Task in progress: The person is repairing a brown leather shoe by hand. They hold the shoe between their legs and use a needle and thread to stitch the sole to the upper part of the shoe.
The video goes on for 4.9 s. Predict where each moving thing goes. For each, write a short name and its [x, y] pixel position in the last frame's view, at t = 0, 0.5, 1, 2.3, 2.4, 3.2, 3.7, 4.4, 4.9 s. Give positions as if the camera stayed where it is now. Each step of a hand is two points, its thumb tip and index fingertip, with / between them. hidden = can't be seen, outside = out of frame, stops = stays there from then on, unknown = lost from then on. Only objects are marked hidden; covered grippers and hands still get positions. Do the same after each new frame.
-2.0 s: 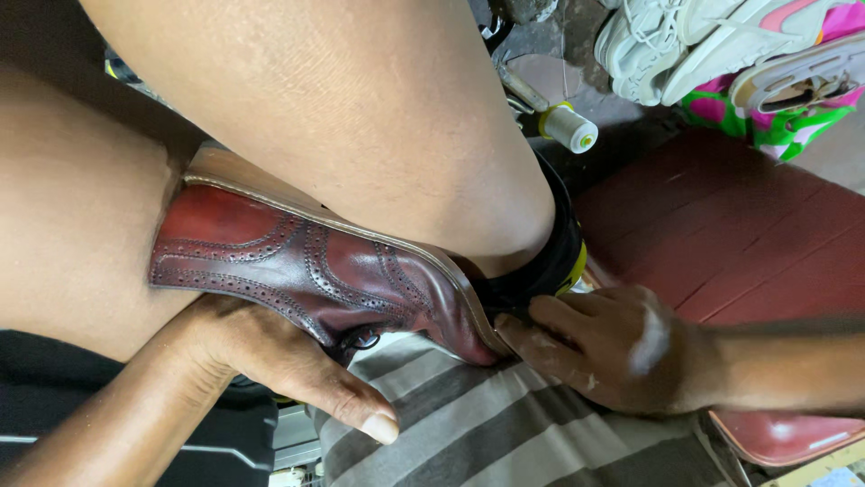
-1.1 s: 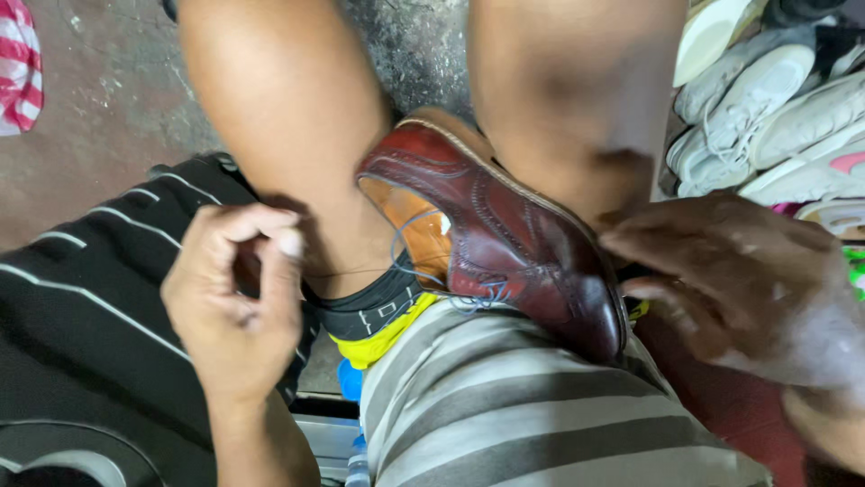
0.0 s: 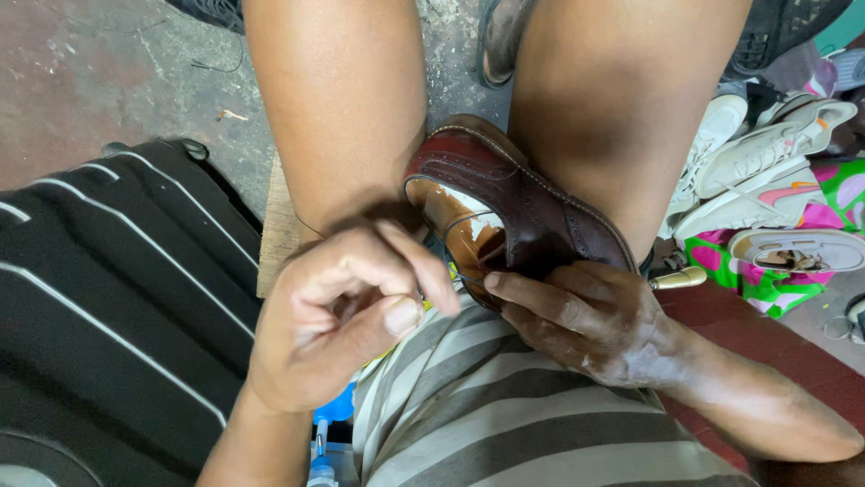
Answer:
brown leather brogue shoe: [516, 216] [512, 217] [495, 226] [451, 198] [447, 195] [464, 197] [503, 209] [482, 244] [515, 201]
dark stitching thread: [453, 280] [349, 240] hidden [306, 281] [299, 280] [301, 259] [300, 243] [289, 256] [291, 245]
left hand: [426, 305]/[416, 301] [478, 283]/[477, 271] [465, 291]/[479, 264] [430, 253]/[441, 230] [427, 252]/[438, 230] [424, 248]/[437, 213] [456, 285]/[440, 244] [450, 340]/[450, 330] [448, 269]/[452, 246]
right hand: [519, 307]/[515, 306] [520, 334]/[494, 292] [510, 351]/[501, 321] [475, 323]/[460, 299] [478, 308]/[470, 288] [532, 336]/[540, 295] [585, 325]/[550, 276] [575, 330]/[596, 297] [539, 256]/[556, 276]

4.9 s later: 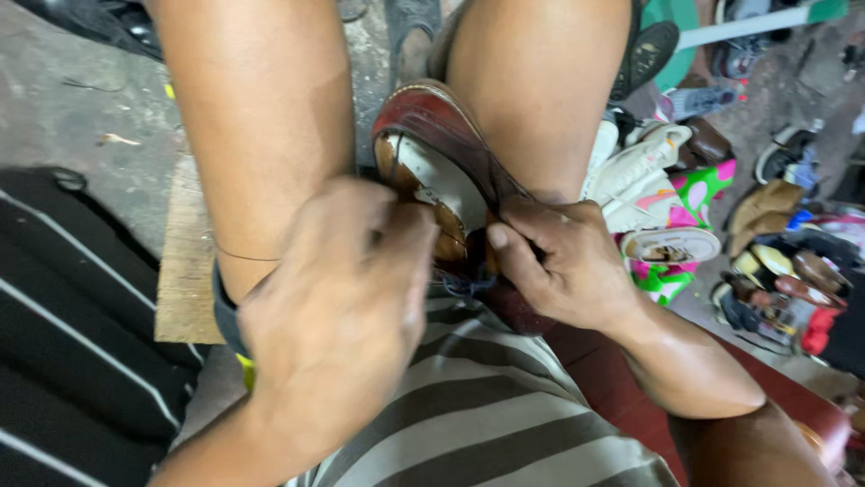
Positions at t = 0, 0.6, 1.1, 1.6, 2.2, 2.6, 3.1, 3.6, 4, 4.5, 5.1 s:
brown leather brogue shoe: [457, 189] [433, 169] [424, 164] [461, 187] [426, 221] [420, 213] [412, 213] [408, 203] [410, 197] [412, 201] [409, 207]
dark stitching thread: [250, 257] [312, 241] [320, 246] [351, 239] [310, 278] [366, 278] [382, 271] [376, 269] [379, 264] [414, 266] [289, 248]
left hand: [417, 252]/[417, 228] [458, 225]/[428, 235] [461, 234]/[448, 226] [470, 313]/[464, 310] [303, 282]/[274, 246] [343, 287]/[326, 258] [342, 308]/[338, 301] [361, 261]/[347, 249] [350, 263]/[352, 236] [391, 260]/[389, 267] [397, 279]/[393, 268]
right hand: [493, 230]/[511, 246] [453, 229]/[477, 230] [458, 218]/[488, 220] [489, 274]/[462, 249] [481, 320]/[477, 314] [474, 318]/[470, 311] [461, 330]/[465, 320] [460, 333]/[456, 318] [458, 336]/[450, 322] [462, 336]/[451, 314] [453, 341]/[447, 315]

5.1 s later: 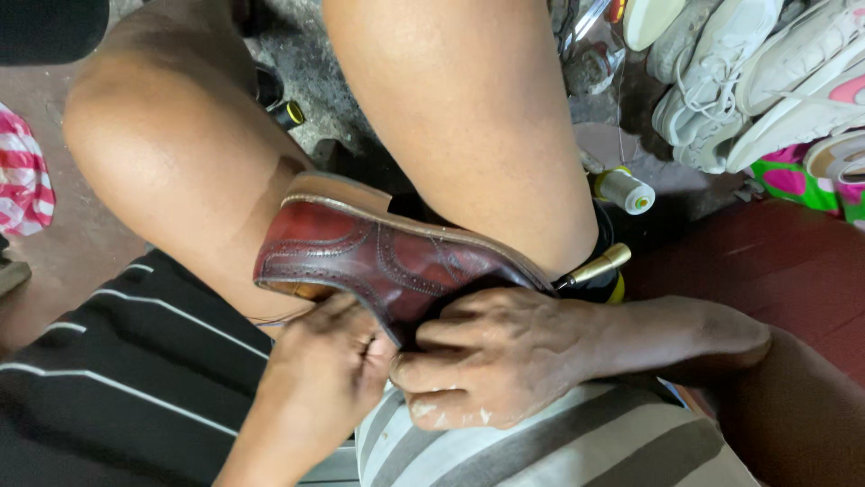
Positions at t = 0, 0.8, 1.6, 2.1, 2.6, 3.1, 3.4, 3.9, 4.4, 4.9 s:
brown leather brogue shoe: [395, 260] [391, 273] [403, 284] [402, 286] [392, 288] [390, 292] [391, 287] [394, 284] [391, 281] [394, 288]
brass-handled stitching awl: [596, 265] [596, 265] hidden hidden hidden hidden hidden hidden hidden [573, 277]
dark stitching thread: [273, 322] [287, 304] hidden hidden hidden hidden hidden hidden hidden hidden
left hand: [386, 334]/[383, 322] [432, 336]/[445, 306] [443, 338]/[465, 313] [427, 345]/[459, 308] [430, 338]/[466, 300] [417, 349]/[450, 311] [429, 331]/[444, 307] [435, 328]/[446, 293] [392, 358]/[401, 328] [398, 358]/[414, 321]
right hand: [424, 411]/[421, 383] [469, 389]/[454, 344] [599, 296]/[553, 272] [579, 294]/[547, 264] [566, 289]/[545, 267] [561, 287]/[543, 270] [567, 291]/[547, 265] [577, 290]/[556, 266] [583, 295]/[553, 270] [582, 291]/[565, 277]

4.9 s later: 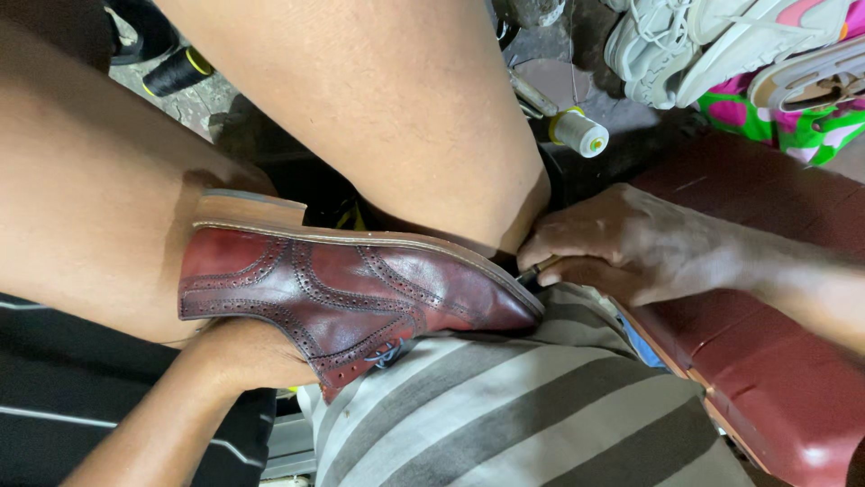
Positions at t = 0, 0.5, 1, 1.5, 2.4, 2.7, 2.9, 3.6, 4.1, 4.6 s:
brown leather brogue shoe: [349, 287] [347, 296] [353, 285] [373, 280] [335, 255] [327, 241] [346, 240] [313, 258] [346, 246] [355, 241]
brass-handled stitching awl: [538, 268] [530, 275] [527, 271] [574, 244] [565, 232] stops
dark stitching thread: hidden hidden hidden [328, 346] [243, 371] [257, 354] [265, 344] [303, 338] [250, 397] [264, 379]
left hand: [360, 365]/[376, 318] [368, 360]/[378, 317] [373, 360]/[381, 340] [306, 380]/[308, 341] [170, 401]/[163, 390] [269, 373]/[234, 337] [242, 376]/[229, 370] [280, 346]/[291, 324] [270, 401]/[244, 381] [241, 428]/[237, 395]
right hand: [549, 280]/[530, 265] [542, 270]/[530, 254] [544, 275]/[538, 266] [551, 284]/[554, 231] [308, 376]/[309, 357] [295, 378]/[296, 349] [311, 385]/[299, 348] [319, 357]/[294, 308] [330, 371]/[305, 338] [321, 375]/[289, 339]

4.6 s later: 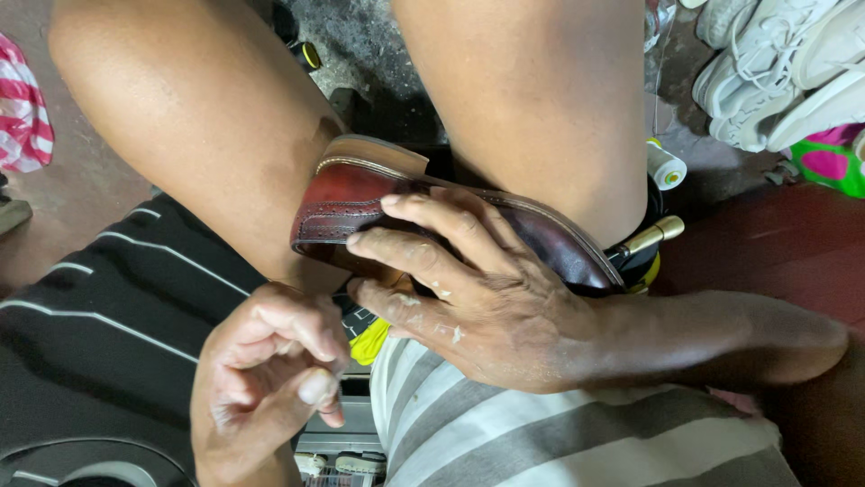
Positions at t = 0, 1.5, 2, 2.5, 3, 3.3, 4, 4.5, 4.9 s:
brown leather brogue shoe: [446, 216] [461, 236] [415, 250] [404, 238] [381, 264] [351, 268] [374, 269] [370, 275] [420, 268]
dark stitching thread: [345, 331] hidden hidden hidden [240, 354] [231, 358] [253, 333] [241, 331] [295, 338]
left hand: [320, 372]/[321, 342] [332, 324]/[335, 294] [360, 343]/[362, 321] [395, 329]/[383, 327] [379, 307]/[391, 297] [354, 320]/[365, 301] [348, 320]/[328, 292] [331, 321]/[317, 293] [247, 332]/[229, 309]
right hand: [399, 335]/[374, 298] [424, 367]/[412, 336] [421, 391]/[444, 355] [447, 333]/[428, 326] [437, 327]/[438, 325] [429, 310]/[398, 307] [432, 337]/[423, 308] [459, 369]/[415, 341] [454, 344]/[423, 353]

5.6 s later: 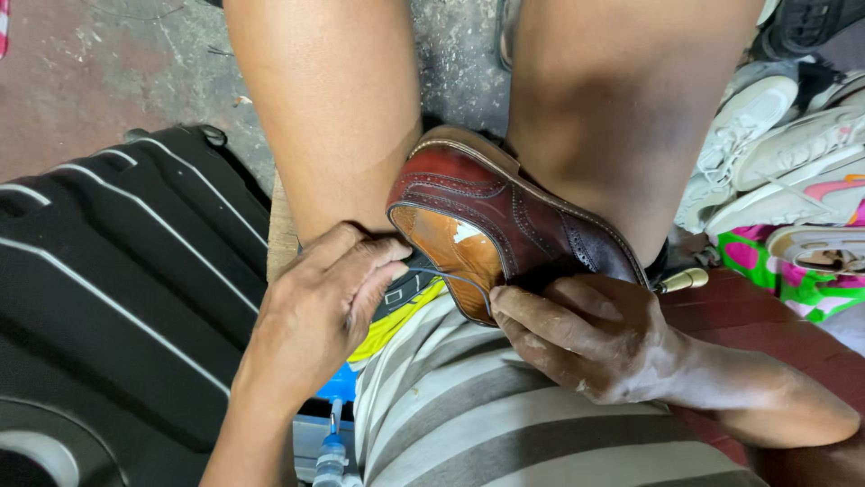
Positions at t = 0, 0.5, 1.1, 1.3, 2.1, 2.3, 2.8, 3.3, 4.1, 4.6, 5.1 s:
brown leather brogue shoe: [511, 227] [512, 231] [520, 226] [519, 227] [484, 244] [498, 251] [492, 257] [476, 262] [481, 252] [471, 251] [470, 251]
brass-handled stitching awl: [681, 281] [681, 281] [681, 281] [681, 281] [681, 281] [681, 281] [632, 310] hidden hidden hidden hidden
dark stitching thread: [435, 272] [443, 271] [474, 274] [473, 280] [354, 251] [371, 254] [376, 245] [361, 244] hidden hidden hidden
left hand: [401, 273]/[400, 245] [412, 279]/[409, 258] [430, 295]/[418, 285] [437, 281]/[434, 278] [470, 297]/[476, 284] [501, 293]/[504, 279] [522, 309]/[529, 291] [506, 316]/[525, 304] [517, 303]/[530, 295] [515, 294]/[532, 285] [497, 304]/[510, 291]
right hand: [518, 318]/[501, 314] [515, 316]/[512, 319] [514, 319]/[525, 321] [510, 331]/[523, 330] [503, 394]/[511, 360] [508, 393]/[507, 356] [643, 331]/[636, 285] [644, 322]/[626, 277] [619, 298]/[612, 284] stops

